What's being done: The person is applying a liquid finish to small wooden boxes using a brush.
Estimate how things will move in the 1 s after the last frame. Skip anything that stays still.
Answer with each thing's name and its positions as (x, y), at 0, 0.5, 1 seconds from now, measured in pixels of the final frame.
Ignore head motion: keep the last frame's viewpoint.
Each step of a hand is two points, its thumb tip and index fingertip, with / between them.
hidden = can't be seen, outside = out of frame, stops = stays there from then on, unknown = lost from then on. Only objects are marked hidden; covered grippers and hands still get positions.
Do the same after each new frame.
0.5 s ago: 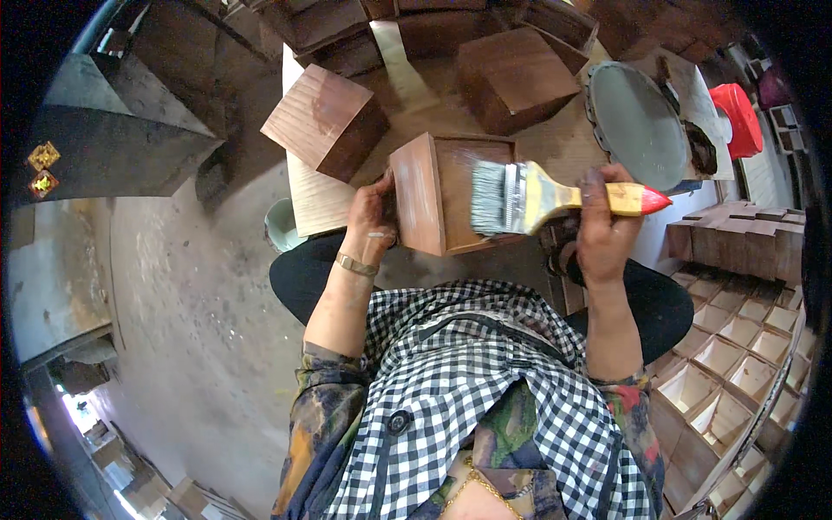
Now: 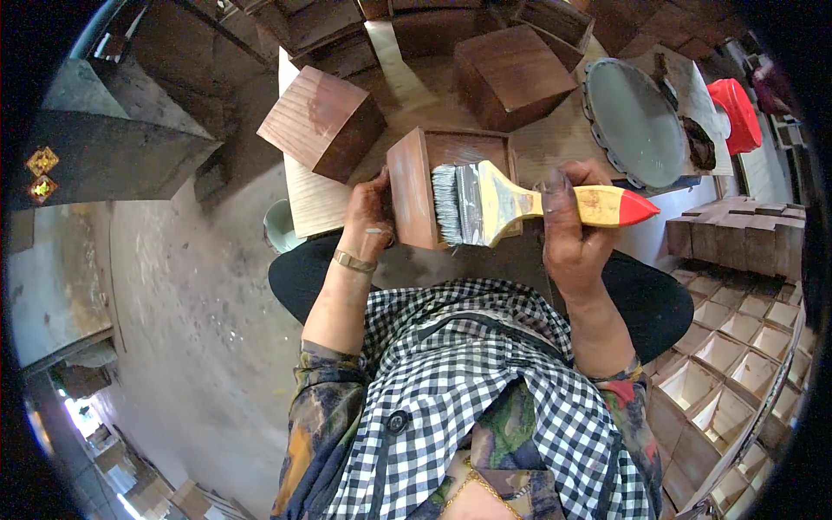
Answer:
paintbrush with yellow and red handle: (536, 204) (572, 180) (582, 219)
right hand: (552, 179)/(557, 185) (596, 159)/(597, 158) (620, 195)/(619, 189)

